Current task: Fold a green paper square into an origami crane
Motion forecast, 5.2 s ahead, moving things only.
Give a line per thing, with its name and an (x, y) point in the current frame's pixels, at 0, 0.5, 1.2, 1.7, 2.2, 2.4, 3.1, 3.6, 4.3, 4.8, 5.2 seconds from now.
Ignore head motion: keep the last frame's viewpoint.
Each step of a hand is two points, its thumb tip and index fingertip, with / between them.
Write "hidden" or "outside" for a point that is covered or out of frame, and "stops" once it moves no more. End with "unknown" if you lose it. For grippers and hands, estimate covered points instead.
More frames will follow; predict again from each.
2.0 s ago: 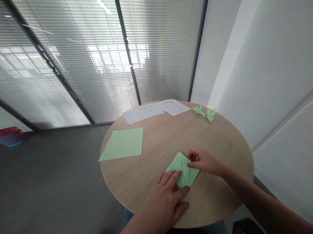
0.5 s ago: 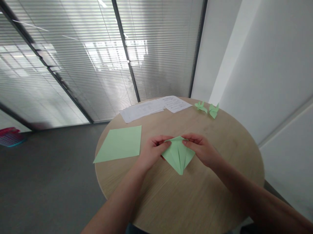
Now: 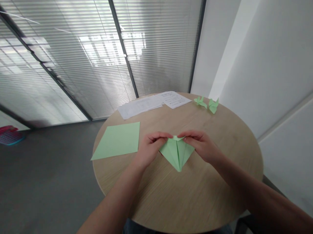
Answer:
left hand: (166, 139)/(171, 138) (172, 140)/(173, 141) (173, 142)/(173, 144) (173, 143)/(171, 147) (169, 139)/(165, 146) (169, 140)/(167, 144) (170, 141)/(170, 145) (170, 141)/(166, 145) (164, 135)/(164, 140) (170, 141)/(166, 148) (169, 138)/(164, 148)
right hand: (182, 139)/(177, 139) (181, 141)/(175, 145) (174, 143)/(176, 149) (175, 143)/(178, 152) (175, 141)/(179, 149) (176, 140)/(179, 148) (178, 140)/(178, 143) (178, 141)/(177, 143) (179, 136)/(180, 141) (174, 142)/(176, 147) (176, 139)/(180, 147)

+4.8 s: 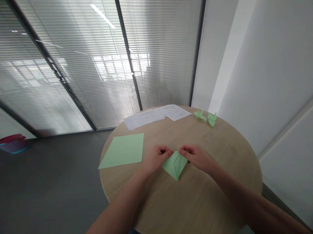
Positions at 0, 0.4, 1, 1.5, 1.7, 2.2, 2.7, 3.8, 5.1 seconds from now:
partly folded green origami paper: (176, 163) (178, 160) (178, 159) (177, 158) (177, 157) (172, 158) (172, 154) (174, 154) (174, 147)
left hand: (173, 151)/(169, 158) (172, 148)/(168, 158) (172, 147)/(167, 158) (171, 148)/(173, 149) (170, 156)/(175, 146) (169, 143)/(169, 152) (164, 146)/(167, 144) (171, 153)/(171, 147) (170, 149)/(170, 139)
right hand: (177, 152)/(179, 157) (179, 149)/(182, 157) (180, 148)/(183, 156) (179, 147)/(180, 154) (180, 144)/(181, 152) (177, 150)/(177, 155) (179, 148)/(178, 152) (178, 147)/(177, 150) (180, 151)/(183, 132)

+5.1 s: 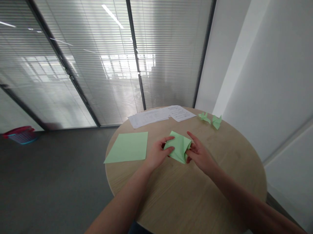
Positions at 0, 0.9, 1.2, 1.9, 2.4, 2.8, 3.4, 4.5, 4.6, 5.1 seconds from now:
partly folded green origami paper: (179, 147) (179, 146) (179, 147) (178, 148) (179, 150) (182, 151) (183, 152) (180, 153) (179, 152) (177, 154)
left hand: (174, 148)/(174, 138) (176, 145)/(173, 146) (177, 147)/(171, 146) (170, 152)/(176, 139) (172, 144)/(176, 141) (172, 151)/(180, 143) (173, 152)/(180, 144) (174, 144)/(175, 149) (174, 143)/(175, 147) (173, 144)/(172, 145)
right hand: (184, 151)/(187, 133) (187, 152)/(183, 145) (188, 154)/(186, 152) (185, 151)/(185, 146) (184, 148)/(185, 142) (186, 148)/(185, 142) (189, 148)/(186, 143) (183, 149)/(181, 145) (182, 151)/(179, 143) (183, 147)/(176, 145)

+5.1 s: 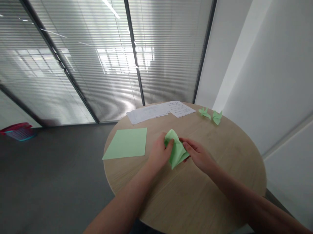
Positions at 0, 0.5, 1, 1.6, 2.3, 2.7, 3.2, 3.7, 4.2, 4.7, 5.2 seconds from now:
partly folded green origami paper: (176, 150) (177, 152) (178, 145) (178, 147) (181, 149) (181, 150) (181, 161) (181, 165) (184, 165) (182, 151) (176, 138)
left hand: (172, 140)/(171, 141) (167, 135)/(174, 139) (172, 137)/(172, 138) (175, 143)/(172, 135) (177, 141)/(179, 140) (175, 144)/(181, 140) (177, 157)/(183, 151) (178, 158)/(183, 154) (180, 152)/(182, 154) (177, 144)/(176, 145) (167, 135)/(166, 134)
right hand: (182, 143)/(175, 141) (180, 144)/(175, 141) (184, 140)/(179, 138) (182, 143)/(178, 142) (185, 140)/(180, 144) (184, 139)/(179, 143) (185, 146)/(182, 139) (191, 149)/(187, 148) (192, 145)/(191, 148) (196, 133)/(191, 128) (183, 141)/(179, 141)

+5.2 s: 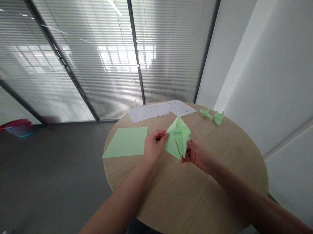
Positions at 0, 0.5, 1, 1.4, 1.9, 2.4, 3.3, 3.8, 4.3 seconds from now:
partly folded green origami paper: (178, 138) (178, 137) (179, 139) (180, 139) (178, 142) (177, 144) (176, 147) stops
left hand: (168, 134)/(167, 134) (169, 135)/(166, 129) (173, 138)/(171, 133) (175, 140)/(171, 131) (164, 136)/(166, 133) (160, 134)/(161, 134) (161, 136)/(159, 134) (166, 134)/(163, 125) (174, 143)/(171, 132)
right hand: (184, 140)/(180, 141) (178, 148)/(179, 139) (178, 150)/(180, 142) (181, 147)/(182, 144) (184, 150)/(184, 132) (184, 150)/(189, 131) (183, 153)/(180, 134) (184, 151)/(178, 137) (181, 153)/(178, 137)

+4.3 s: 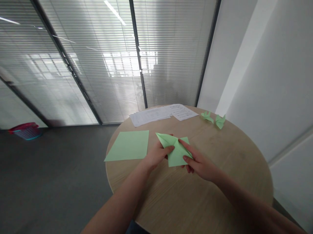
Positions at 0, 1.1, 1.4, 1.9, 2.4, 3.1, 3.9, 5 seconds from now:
partly folded green origami paper: (177, 150) (177, 160) (177, 158) (178, 154) (181, 161) (182, 162) (183, 164) (186, 170)
left hand: (175, 147)/(172, 136) (178, 154)/(179, 154) (178, 154)/(179, 153) (172, 141)/(176, 146) (174, 151)/(176, 153) (176, 167)/(179, 166) (181, 170)/(183, 171) (180, 181)/(184, 177)
right hand: (182, 157)/(179, 140) (184, 151)/(177, 154) (183, 154)/(177, 156) (182, 151)/(180, 155) (184, 159)/(184, 162) (186, 161)/(189, 161) (187, 159)/(189, 160) (198, 153)/(193, 155)

